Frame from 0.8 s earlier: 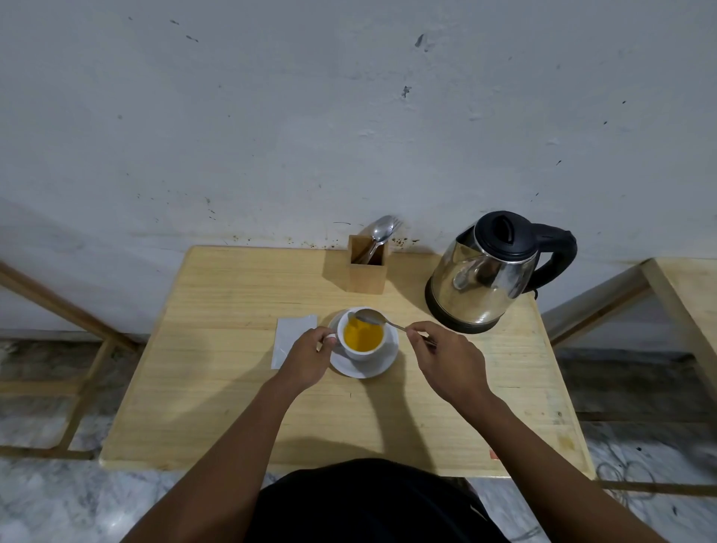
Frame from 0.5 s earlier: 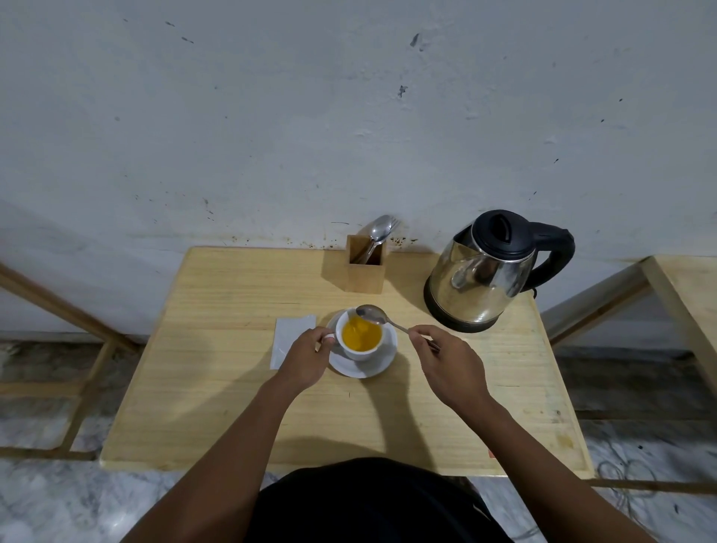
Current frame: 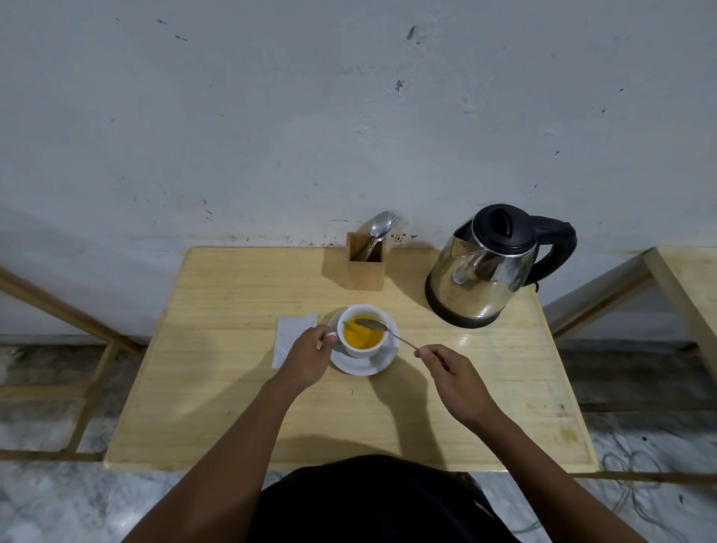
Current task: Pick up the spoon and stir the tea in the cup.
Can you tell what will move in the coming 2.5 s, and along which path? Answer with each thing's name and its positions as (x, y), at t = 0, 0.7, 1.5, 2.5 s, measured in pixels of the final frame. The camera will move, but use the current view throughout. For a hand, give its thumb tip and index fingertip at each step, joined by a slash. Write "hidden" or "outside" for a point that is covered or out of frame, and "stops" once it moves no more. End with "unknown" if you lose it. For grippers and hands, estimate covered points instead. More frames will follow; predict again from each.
metal teaspoon: (390, 333) (428, 336) (422, 336) (422, 335)
right hand: (422, 349)/(412, 357) (440, 365)/(432, 367) (418, 365)/(427, 363) (421, 360)/(428, 358)

